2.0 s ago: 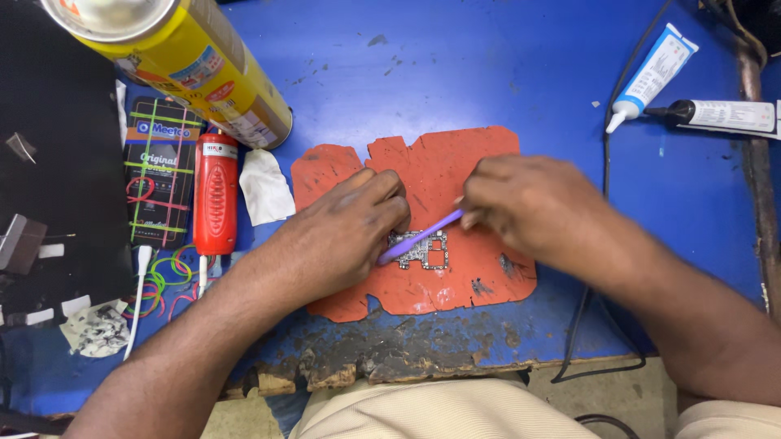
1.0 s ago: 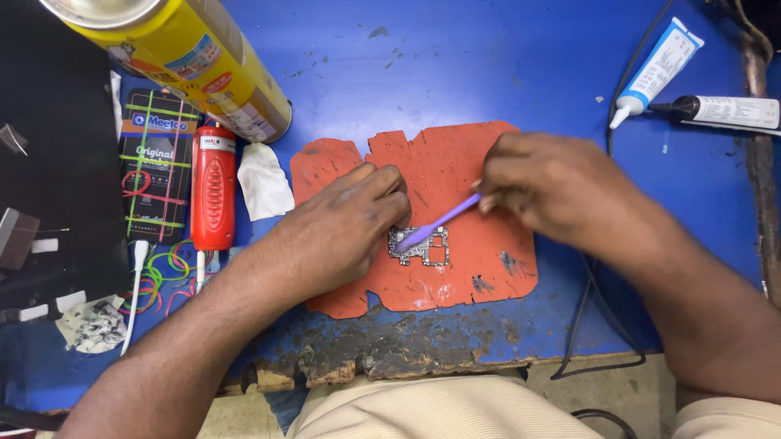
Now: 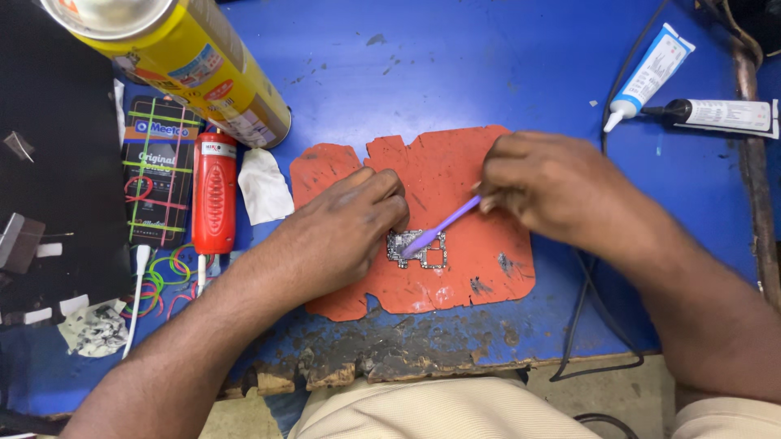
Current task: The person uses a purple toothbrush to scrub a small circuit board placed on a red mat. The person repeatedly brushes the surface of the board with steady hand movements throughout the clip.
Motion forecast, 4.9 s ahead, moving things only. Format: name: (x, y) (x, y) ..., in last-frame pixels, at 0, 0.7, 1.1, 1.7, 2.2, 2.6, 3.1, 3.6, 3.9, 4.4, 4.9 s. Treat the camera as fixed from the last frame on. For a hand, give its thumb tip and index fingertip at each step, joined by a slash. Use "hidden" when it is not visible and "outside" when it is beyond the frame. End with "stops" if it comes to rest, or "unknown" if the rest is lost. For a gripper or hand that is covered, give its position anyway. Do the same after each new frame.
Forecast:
purple toothbrush: (444, 224) (449, 218) (440, 224) (450, 225) (425, 240) (429, 233) (434, 227) (435, 229) (429, 233) (432, 230) (435, 233)

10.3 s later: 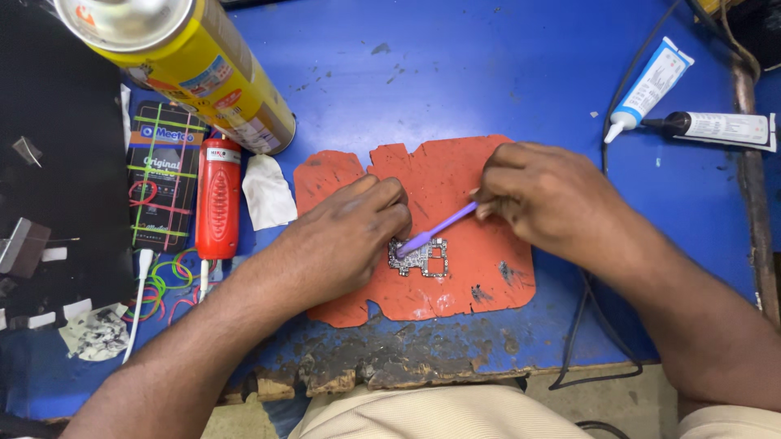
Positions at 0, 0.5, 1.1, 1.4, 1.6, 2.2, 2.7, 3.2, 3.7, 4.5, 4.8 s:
purple toothbrush: (441, 227) (424, 238) (417, 244) (418, 243) (446, 225) (441, 230) (420, 243) (444, 223) (425, 239) (438, 224) (439, 226)

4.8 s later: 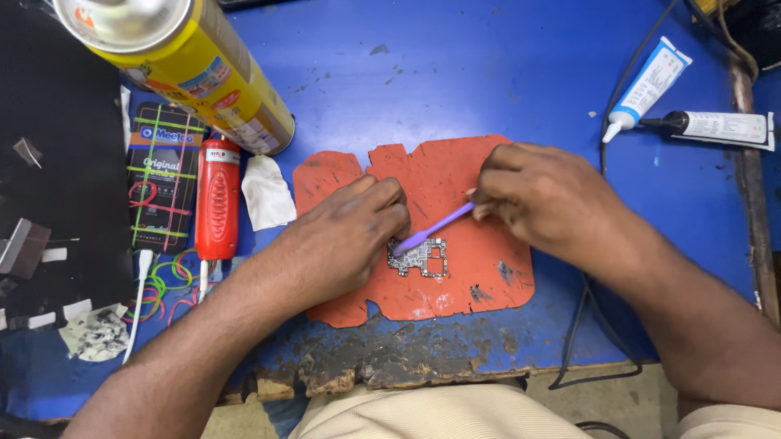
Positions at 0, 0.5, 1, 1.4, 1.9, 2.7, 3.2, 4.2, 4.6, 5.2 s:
purple toothbrush: (437, 227) (422, 245) (429, 236) (419, 249) (445, 231) (422, 238) (437, 229) (441, 234) (431, 245) (443, 237)
right hand: (477, 216)/(472, 215) (482, 219)/(474, 220) (487, 220)/(477, 219) (483, 219)/(477, 222) (483, 221)/(478, 215) (490, 218)/(479, 218) (484, 217)/(476, 214) (495, 215)/(490, 209) stops

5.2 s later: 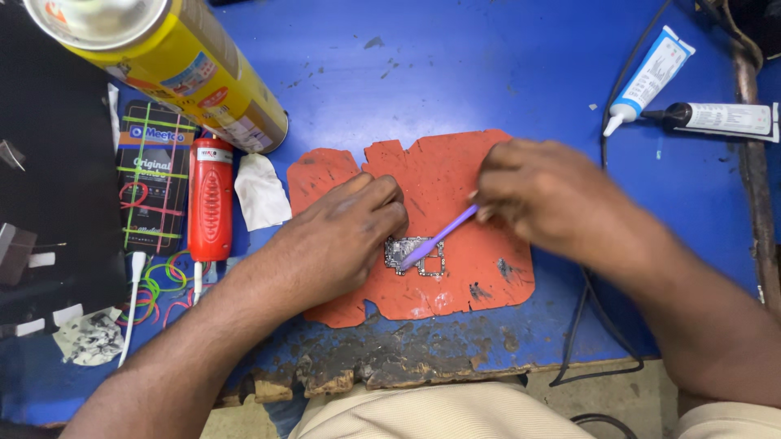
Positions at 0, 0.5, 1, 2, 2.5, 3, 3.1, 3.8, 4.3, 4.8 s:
purple toothbrush: (442, 234) (437, 240) (439, 233) (425, 240) (444, 225) (420, 241) (436, 230) (442, 225) (424, 238) (422, 240)
right hand: (494, 213)/(488, 209) (488, 215)/(481, 209) (493, 210)/(486, 208) (483, 210)/(478, 209) (485, 214)/(481, 210) (486, 215)/(479, 214) (483, 213)/(476, 212) (485, 212)/(475, 211) (484, 213)/(473, 212) (484, 212)/(466, 205)

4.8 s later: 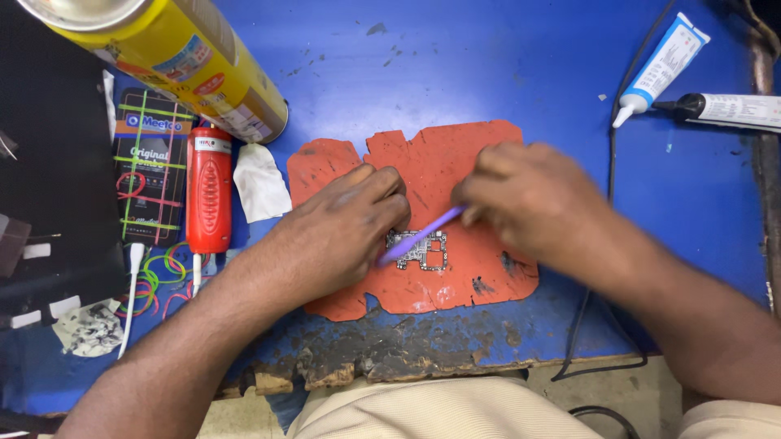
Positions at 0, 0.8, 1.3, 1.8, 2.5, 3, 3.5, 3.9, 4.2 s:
purple toothbrush: (425, 233) (444, 215) (432, 235) (442, 220) (418, 245) (436, 221) (430, 232) (440, 220) (438, 215)
right hand: (489, 205)/(470, 198) (487, 202)/(477, 198) (503, 204)/(490, 206) (505, 200)/(494, 202) (496, 206)/(479, 210) (489, 205)/(481, 210) stops

